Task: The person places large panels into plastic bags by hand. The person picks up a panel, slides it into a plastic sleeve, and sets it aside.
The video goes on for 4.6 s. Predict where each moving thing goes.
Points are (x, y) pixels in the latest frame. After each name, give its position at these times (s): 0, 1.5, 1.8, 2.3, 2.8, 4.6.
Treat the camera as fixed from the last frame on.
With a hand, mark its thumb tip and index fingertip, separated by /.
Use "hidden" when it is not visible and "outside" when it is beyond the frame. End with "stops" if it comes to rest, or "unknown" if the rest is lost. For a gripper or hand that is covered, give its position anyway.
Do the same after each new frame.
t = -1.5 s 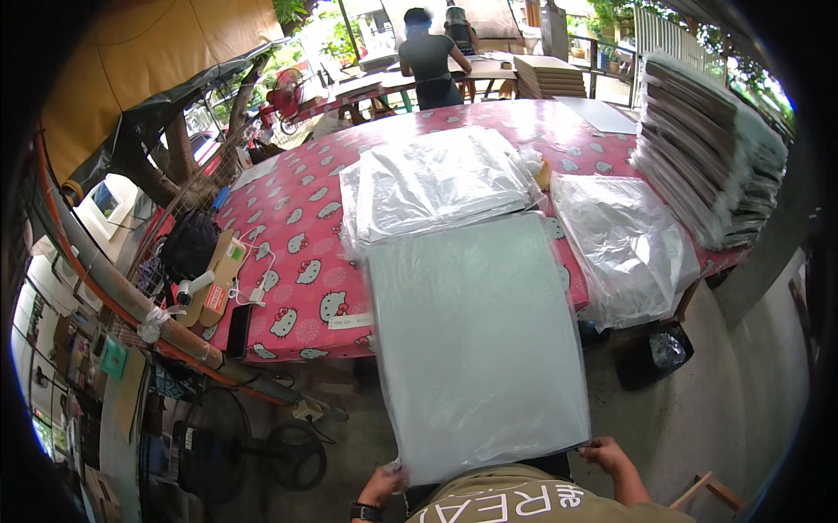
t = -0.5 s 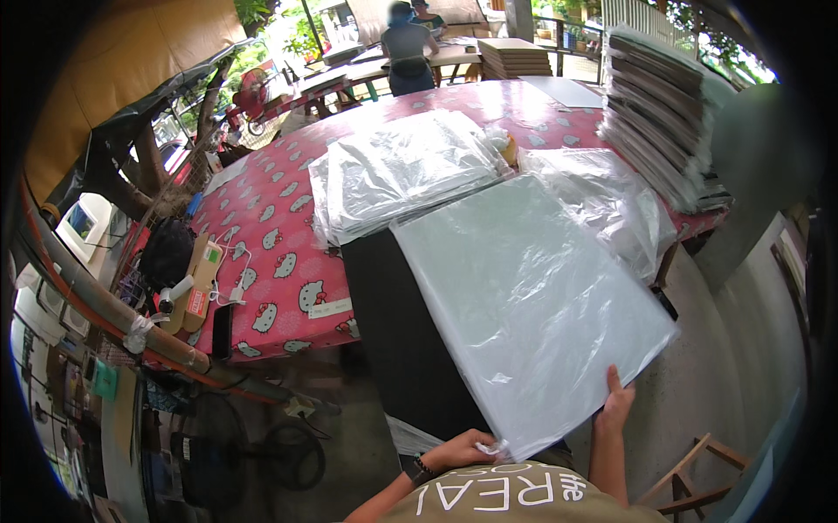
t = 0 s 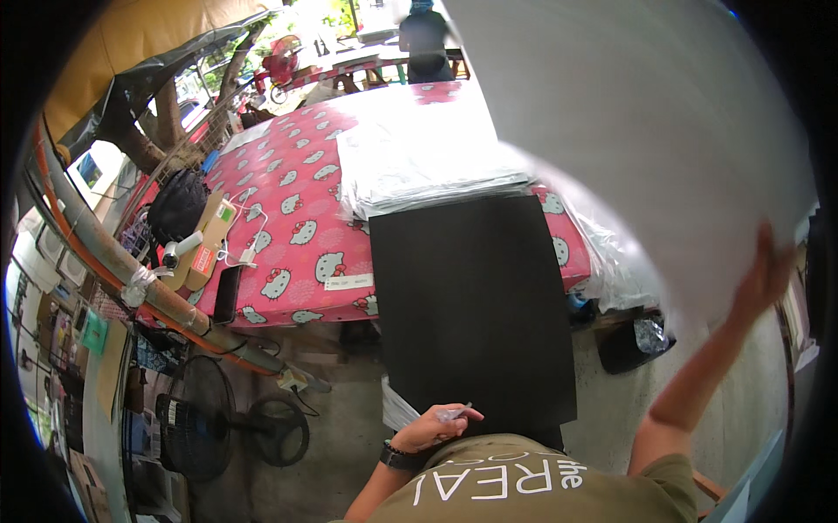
white and black panel in clear sleeve: (642, 131) (436, 158) (448, 154) (439, 154) stops
clear plastic bag: (397, 408) (351, 406) (354, 404) (418, 347) (419, 355) (441, 370)
left hand: (465, 422)/(478, 417) (248, 430)/(249, 418) (259, 408)/(259, 400) (440, 335)/(435, 305) (407, 339)/(418, 340) (232, 363)/(262, 325)
right hand: (765, 229)/(773, 221) (438, 201)/(442, 193) (449, 188)/(450, 183) (441, 345)/(434, 343) (432, 341)/(433, 344) (621, 330)/(608, 348)

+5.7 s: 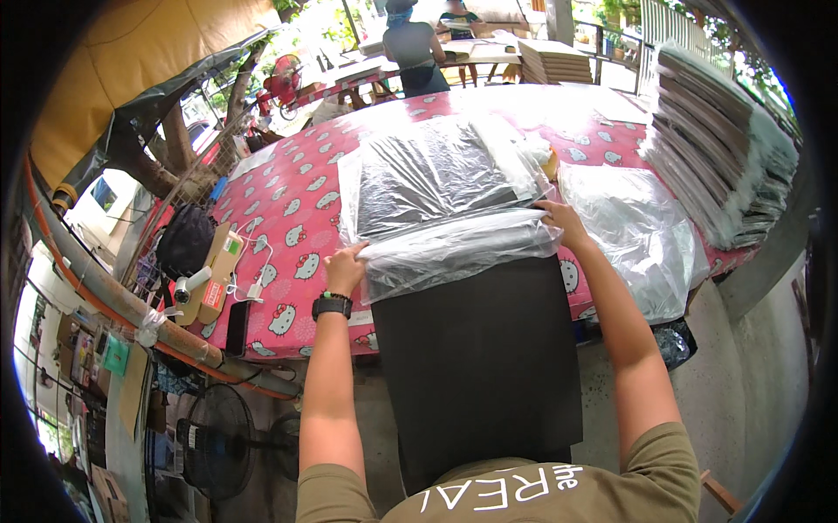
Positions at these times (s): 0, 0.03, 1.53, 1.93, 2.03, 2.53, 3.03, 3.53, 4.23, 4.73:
large black and white panel: (477, 340) (476, 341) (469, 337) (475, 343) (492, 341) (570, 339) (581, 76) (444, 166) stops
clear plastic bag: (458, 251) (458, 253) (469, 335) (475, 341) (493, 338) (571, 333) (585, 75) (447, 166) (449, 166) (443, 171)
left hand: (360, 258)/(365, 240) (357, 260)/(362, 241) (394, 453)/(398, 452) (409, 467)/(408, 474) (412, 456)/(414, 464) (510, 482)/(503, 480) (461, 441)/(468, 437) (423, 429)/(431, 427) (378, 418)/(377, 410) (389, 425)/(402, 422)
right hand: (542, 215)/(537, 202) (543, 217)/(538, 201) (593, 411)/(590, 410) (582, 463)/(581, 460) (580, 468)/(573, 465) (679, 389)/(677, 379) (623, 192)/(620, 165) (414, 217)/(406, 214) (446, 205)/(446, 202) (651, 312)/(650, 309)

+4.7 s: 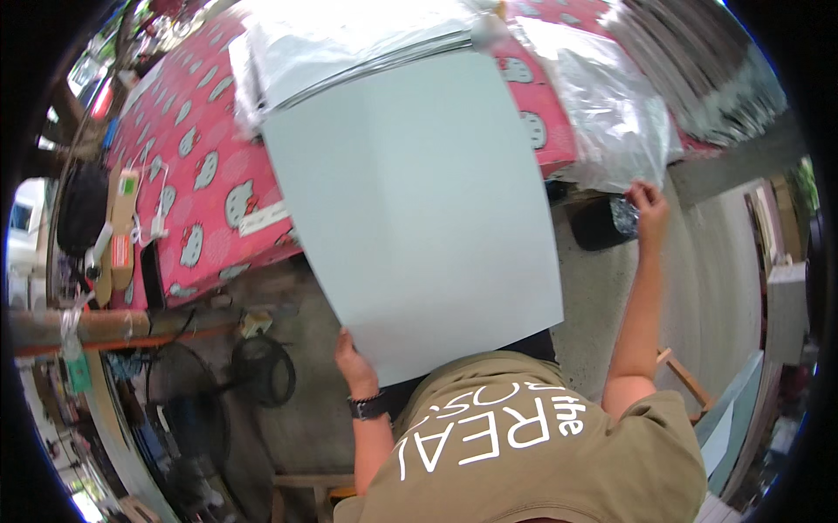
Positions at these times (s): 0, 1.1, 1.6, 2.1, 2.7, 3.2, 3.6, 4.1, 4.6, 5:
clear plastic bag: (609, 118) (637, 106) (513, 242) (485, 282) (474, 274) (470, 279) (465, 277) (462, 302) (448, 241) (560, 209)
clear plastic bag: hidden hidden hidden hidden hidden hidden hidden hidden (368, 290) (211, 385)
left hand: (342, 333)/(355, 325) (354, 285)/(325, 265) (414, 305)/(416, 262) (434, 264)/(430, 256) (406, 266)/(417, 262) (410, 270)/(412, 269) (394, 281)/(413, 281) (376, 305)/(388, 278) (263, 316)/(273, 305) (172, 488)/(169, 474)
right hand: (630, 182)/(628, 178) (619, 101)/(613, 90) (476, 246)/(470, 230) (441, 254)/(449, 246) (428, 264)/(435, 261) (428, 259)/(432, 253) (422, 261)/(424, 259) (448, 258)/(440, 265) (582, 164)/(572, 172) (709, 174)/(699, 174)

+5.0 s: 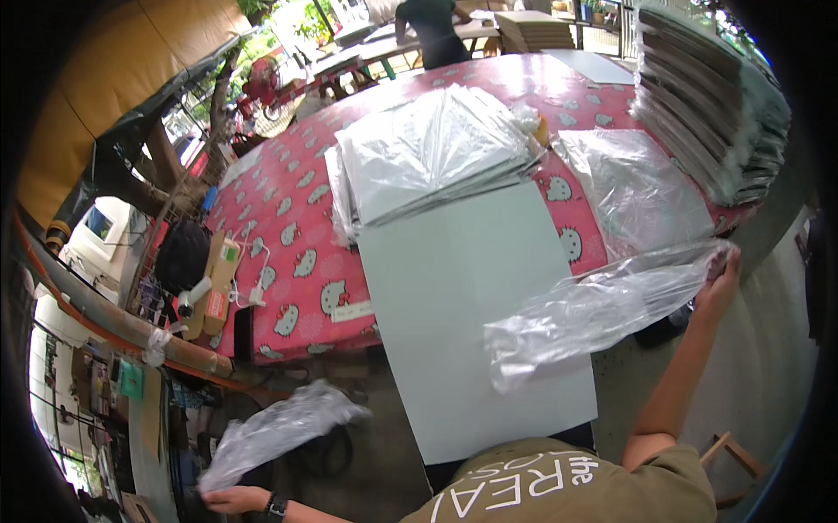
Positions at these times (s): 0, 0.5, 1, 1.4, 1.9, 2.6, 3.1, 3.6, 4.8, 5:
large black and white panel: (474, 311) (474, 311) (474, 311) (474, 311) (474, 311) (481, 318) (483, 321) (483, 317) (482, 330) (484, 327)
clear plastic bag: (596, 311) (525, 382) (561, 376) (506, 355) (460, 342) (449, 234) (456, 251) (448, 239) (481, 331) (483, 327)
clear plastic bag: (278, 429) (356, 377) (385, 366) hidden hidden (374, 358) (347, 345) (350, 343) (406, 454) (402, 444)
left hand: (208, 491)/(209, 482) (466, 439)/(470, 418) (346, 427)/(377, 419) (358, 420)/(389, 401) (339, 380)/(356, 358) (361, 251)/(357, 230) (321, 287)/(327, 280) (310, 271)/(323, 263) (422, 470)/(425, 468) (423, 468)/(428, 464)
right hand: (725, 244)/(716, 249) (491, 393)/(488, 387) (621, 319)/(603, 317) (622, 266)/(592, 258) (605, 306)/(581, 298) (543, 195)/(530, 177) (573, 188)/(566, 181) (574, 193)/(559, 182) (602, 426)/(600, 425) (593, 432)/(587, 434)

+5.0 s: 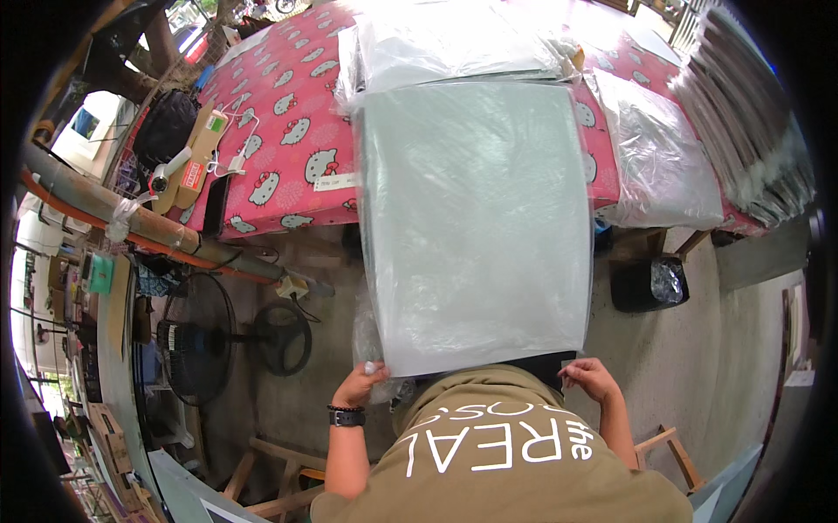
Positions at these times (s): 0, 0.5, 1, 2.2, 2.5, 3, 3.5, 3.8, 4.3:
large black and white panel: (477, 229) (579, 213) outside (451, 42) stops
clear plastic bag: (477, 229) (578, 213) outside (450, 30) stops
clear plastic bag: (368, 340) (367, 316) (373, 301) (379, 284) (438, 260) (443, 249) (436, 219) (451, 235) (443, 244)
left hand: (386, 370)/(391, 367) (460, 371)/(466, 370) (427, 340)/(437, 335) (347, 245)/(344, 212) (452, 214)/(459, 200) (438, 210)/(430, 213) (447, 218)/(428, 188) (462, 219)/(466, 215) (449, 201)/(453, 200)
right hand: (567, 371)/(559, 372) (677, 306)/(682, 294) (634, 17)/outside (386, 230)/(382, 224) (480, 206)/(479, 209) (505, 197)/(499, 204) (504, 196)/(494, 185) (497, 193)/(507, 149) (483, 205)/(486, 210)

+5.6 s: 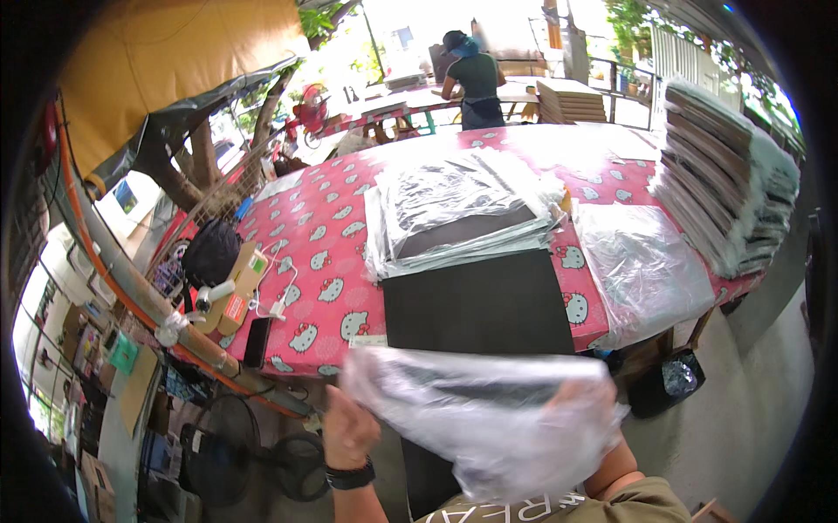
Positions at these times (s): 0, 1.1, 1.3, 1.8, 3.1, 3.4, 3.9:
clear plastic bag: (484, 412) (472, 391) (480, 425) (450, 407) (467, 286) (481, 273) (475, 322)
large black panel: (479, 340) (479, 340) (479, 340) (479, 340) (483, 381) (489, 376) (481, 369)
left hand: (327, 405)/(359, 396) (272, 403)/(291, 379) (293, 395)/(323, 373) (305, 382)/(313, 362) (356, 293)/(358, 285) (359, 274)/(371, 267) (379, 402)/(391, 398)
right hand: (594, 444)/(567, 444) (630, 410)/(597, 406) (639, 411)/(608, 407) (586, 396)/(568, 395) (574, 263)/(574, 251) (593, 244)/(582, 241) (588, 373)/(585, 369)

